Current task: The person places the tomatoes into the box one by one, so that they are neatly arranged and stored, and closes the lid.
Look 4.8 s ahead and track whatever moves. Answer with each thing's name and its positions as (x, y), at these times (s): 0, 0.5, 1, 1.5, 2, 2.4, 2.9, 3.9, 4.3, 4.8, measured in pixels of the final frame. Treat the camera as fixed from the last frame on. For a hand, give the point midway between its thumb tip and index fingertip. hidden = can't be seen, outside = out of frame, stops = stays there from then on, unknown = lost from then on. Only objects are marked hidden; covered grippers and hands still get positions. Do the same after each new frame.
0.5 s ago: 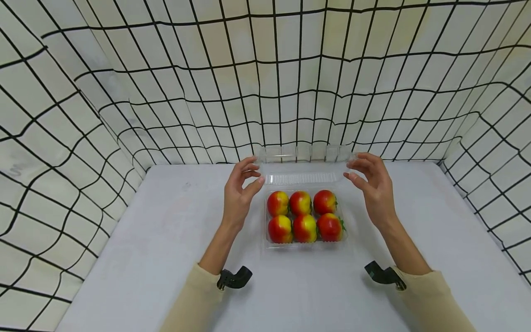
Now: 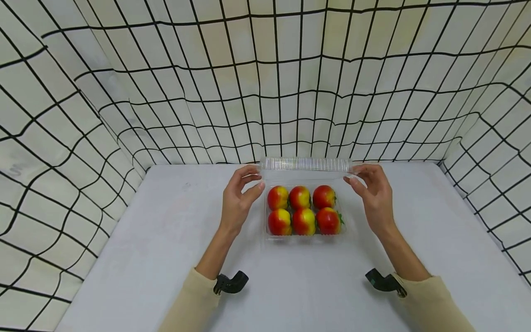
left hand: (250, 176) (251, 184) (252, 191) (252, 201) (253, 206) (255, 209) stops
right hand: (342, 175) (341, 186) (341, 190) (337, 194) (335, 196) (334, 198) (332, 202) stops

